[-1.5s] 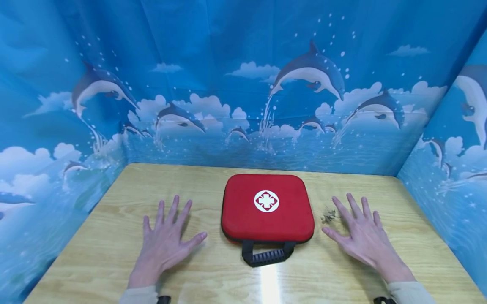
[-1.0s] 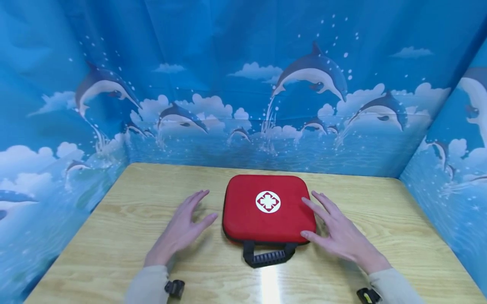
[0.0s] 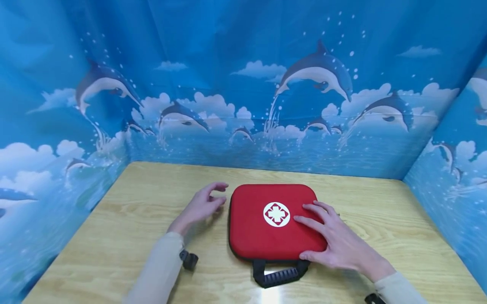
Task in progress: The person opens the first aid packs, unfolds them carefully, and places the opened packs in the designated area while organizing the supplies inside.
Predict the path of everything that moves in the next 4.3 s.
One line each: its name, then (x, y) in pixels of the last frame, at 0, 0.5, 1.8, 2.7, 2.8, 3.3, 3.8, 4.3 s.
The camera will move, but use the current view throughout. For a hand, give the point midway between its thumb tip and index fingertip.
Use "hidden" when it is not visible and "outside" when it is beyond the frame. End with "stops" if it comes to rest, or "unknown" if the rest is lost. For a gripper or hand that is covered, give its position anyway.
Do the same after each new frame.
left hand: (228, 195) (237, 187) (239, 187) (224, 199) (223, 203) (222, 211) stops

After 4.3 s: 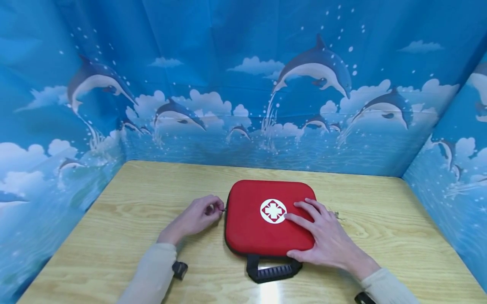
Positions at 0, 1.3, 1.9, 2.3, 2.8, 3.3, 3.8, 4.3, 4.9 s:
red first aid case: (273, 218) (271, 207) (271, 206) (271, 206) (271, 206) (272, 206) (276, 210) stops
left hand: (220, 213) (218, 213) (216, 218) (216, 222) (218, 227) (219, 220) (222, 204) (226, 199) (226, 204)
right hand: (286, 235) (279, 223) (278, 222) (279, 222) (279, 221) (279, 222) (293, 238) (288, 241) (283, 242)

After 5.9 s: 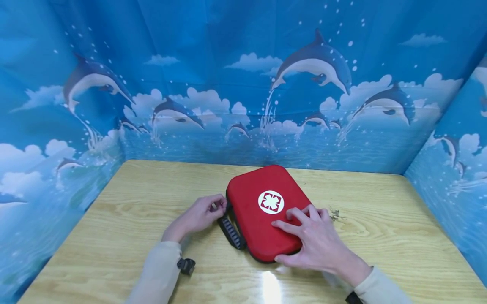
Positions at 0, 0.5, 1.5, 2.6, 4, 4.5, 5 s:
red first aid case: (272, 211) (270, 211) (267, 206) (269, 203) (264, 202) (262, 202) (260, 201)
left hand: (223, 212) (221, 213) (222, 216) (225, 215) (219, 225) (217, 227) (214, 230)
right hand: (274, 241) (271, 241) (272, 227) (272, 220) (264, 220) (259, 219) (254, 219)

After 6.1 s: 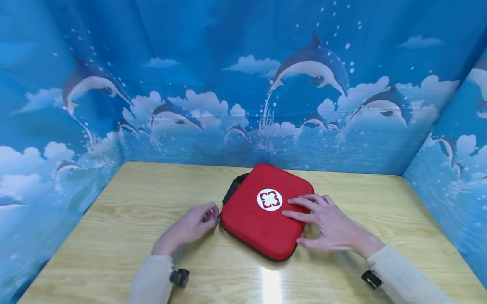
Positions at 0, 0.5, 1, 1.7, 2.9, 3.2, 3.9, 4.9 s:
left hand: (216, 221) (220, 208) (219, 207) (216, 216) (219, 213) (219, 215) (217, 228) (215, 233)
right hand: (288, 227) (289, 232) (287, 231) (279, 231) (284, 224) (283, 223) (278, 218) (265, 215)

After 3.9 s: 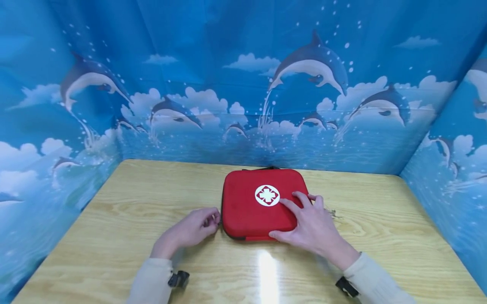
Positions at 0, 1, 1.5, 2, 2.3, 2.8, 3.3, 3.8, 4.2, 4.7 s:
red first aid case: (266, 203) (261, 200) (259, 199) (254, 198) (261, 201) (274, 207) (274, 206) (274, 205) (271, 202) (265, 199)
left hand: (215, 226) (214, 231) (219, 231) (212, 203) (218, 191) (240, 186) (252, 215) (251, 215) (260, 216) (263, 215)
right hand: (276, 217) (264, 213) (262, 212) (288, 184) (298, 198) (312, 228) (306, 224) (306, 220) (300, 208) (293, 196)

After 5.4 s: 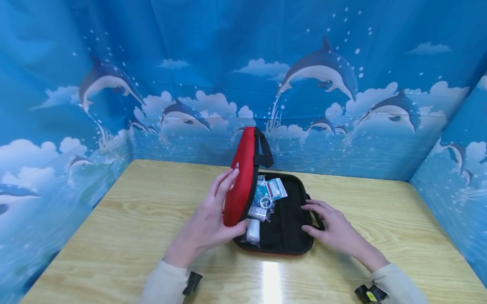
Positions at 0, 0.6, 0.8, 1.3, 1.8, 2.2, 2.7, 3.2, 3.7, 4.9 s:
wrapped white gauze roll: (253, 231) (253, 231) (253, 231) (253, 231) (253, 231) (253, 231) (253, 231) (253, 231) (291, 229) (254, 205)
left hand: (244, 198) (218, 194) (207, 192) (200, 208) (196, 223) (198, 210) (243, 208) (283, 220) (293, 231) (257, 198)
right hand: (302, 217) (311, 218) (320, 218) (334, 221) (339, 226) stops

